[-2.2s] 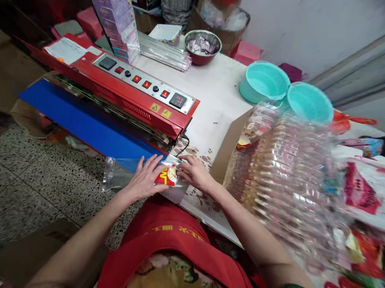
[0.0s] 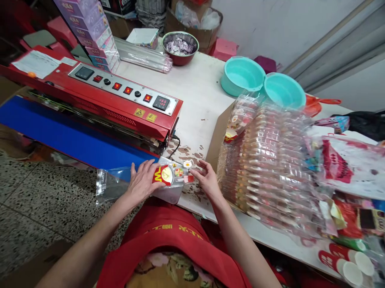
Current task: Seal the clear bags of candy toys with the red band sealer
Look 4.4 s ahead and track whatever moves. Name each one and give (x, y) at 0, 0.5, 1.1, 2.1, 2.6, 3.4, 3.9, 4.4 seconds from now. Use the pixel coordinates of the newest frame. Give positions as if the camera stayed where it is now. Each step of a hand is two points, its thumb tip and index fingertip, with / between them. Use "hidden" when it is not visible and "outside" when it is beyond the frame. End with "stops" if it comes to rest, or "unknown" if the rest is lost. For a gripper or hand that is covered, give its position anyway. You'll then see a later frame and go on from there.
clear bag of candy toys: (155, 177) (158, 175) (164, 177) (160, 186) (146, 173) (83, 132) stops
clear bag of candy toys: (241, 118) (241, 118) (241, 118) (241, 118) (241, 118) (248, 117) (208, 166) (170, 178)
left hand: (162, 180)/(161, 165) (162, 178)/(167, 172) (170, 170)/(172, 171) (171, 153)/(166, 153) (146, 148)/(142, 146) (153, 158)/(149, 154) (209, 166)/(204, 147) (179, 171)/(175, 161)
right hand: (191, 170)/(197, 161) (189, 174)/(192, 165) (185, 174)/(189, 162) (176, 164)/(179, 164) (167, 142)/(171, 144) (260, 113)/(262, 116) (241, 150)/(240, 152) (196, 163)/(191, 165)

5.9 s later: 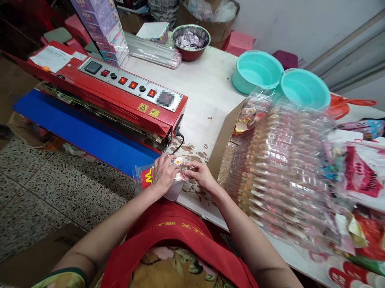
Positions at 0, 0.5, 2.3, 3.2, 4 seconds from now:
clear bag of candy toys: (162, 173) (165, 172) (105, 141) (105, 141) hidden
clear bag of candy toys: (248, 116) (248, 116) (251, 117) (206, 162) (179, 180)
left hand: (179, 168)/(179, 169) (175, 164)/(176, 158) (133, 141)/(124, 135) (213, 137)/(212, 136) (183, 157)/(180, 147)
right hand: (183, 171)/(182, 166) (189, 170)/(194, 175) (264, 113)/(270, 105) (240, 144)/(241, 146) (193, 149)/(197, 152)

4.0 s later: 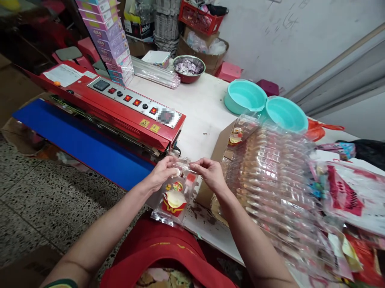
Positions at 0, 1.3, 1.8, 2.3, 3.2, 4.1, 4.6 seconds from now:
clear bag of candy toys: (176, 194) (154, 189) (121, 173) (91, 139) (91, 139) hidden hidden
clear bag of candy toys: (241, 131) (241, 131) (241, 131) (240, 133) (167, 181) (152, 183) (151, 185)
left hand: (181, 172)/(178, 161) (159, 160)/(154, 158) (126, 147)/(118, 146) unknown
right hand: (190, 165)/(193, 167) (172, 161)/(179, 160) (212, 138)/(216, 137) (254, 126)/(256, 128) (194, 176)/(192, 177) (179, 181)/(185, 173) (186, 187)/(186, 182)

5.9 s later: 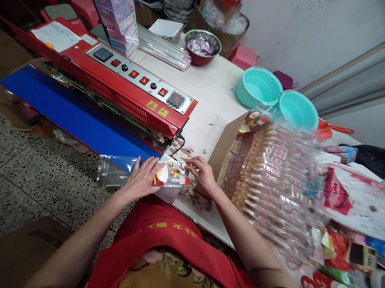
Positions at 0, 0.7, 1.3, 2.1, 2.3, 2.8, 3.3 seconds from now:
left hand: (158, 184)/(164, 165) (156, 186)/(162, 168) (156, 187)/(161, 167) (159, 189)/(163, 167) (160, 181)/(168, 170) (162, 176)/(164, 176) (174, 172)/(175, 173)
right hand: (187, 166)/(185, 163) (185, 169)/(181, 168) (187, 168)/(185, 164) (186, 172)/(191, 171) (186, 173)/(190, 170) (186, 173)/(189, 169) (179, 179)/(182, 165)

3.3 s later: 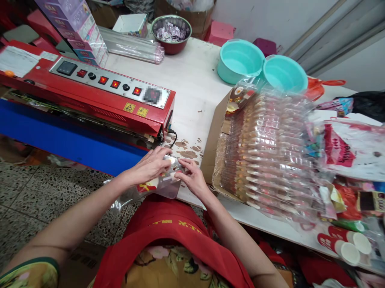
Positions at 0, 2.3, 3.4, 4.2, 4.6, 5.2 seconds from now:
clear bag of candy toys: (240, 96) (242, 99) (183, 191) (145, 174) (116, 160) hidden
cardboard box of bagged candy toys: (259, 149) (259, 149) (259, 149) (259, 149) (259, 149) (269, 155)
left hand: (167, 168)/(170, 169) (139, 161)/(135, 157) (179, 152)/(175, 150) (147, 147)/(142, 146) (108, 137)/(98, 135) (238, 199)/(241, 183)
right hand: (174, 174)/(176, 160) (255, 91)/(256, 90) (193, 161)/(194, 158) (160, 144)/(168, 142) (178, 162)/(183, 158) (318, 240)/(345, 243)

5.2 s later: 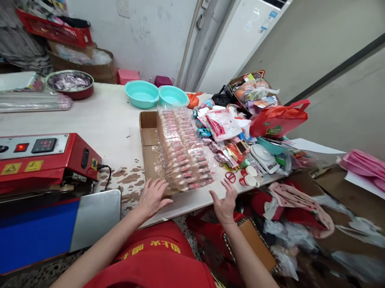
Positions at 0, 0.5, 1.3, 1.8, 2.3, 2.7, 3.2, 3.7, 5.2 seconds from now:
clear bag of candy toys: hidden hidden (168, 175) (157, 171) (92, 223) (65, 246) (73, 230) (65, 231) (68, 232)
cardboard box of bagged candy toys: (173, 150) (173, 157) (158, 145) stops
left hand: (167, 193)/(166, 180) (141, 171)/(140, 166) (163, 186)/(164, 180) (147, 163)/(141, 152) (89, 222)/(93, 208) (53, 250)/(60, 237) (25, 246)/(26, 248) outside (87, 236)/(86, 218)
right hand: (214, 189)/(224, 181) (207, 172)/(202, 175) (183, 179)/(182, 173) (165, 155)/(168, 156) (118, 180)/(119, 183) (93, 210)/(103, 207) (106, 209)/(116, 211) (113, 202)/(124, 200) (117, 199)/(115, 195)

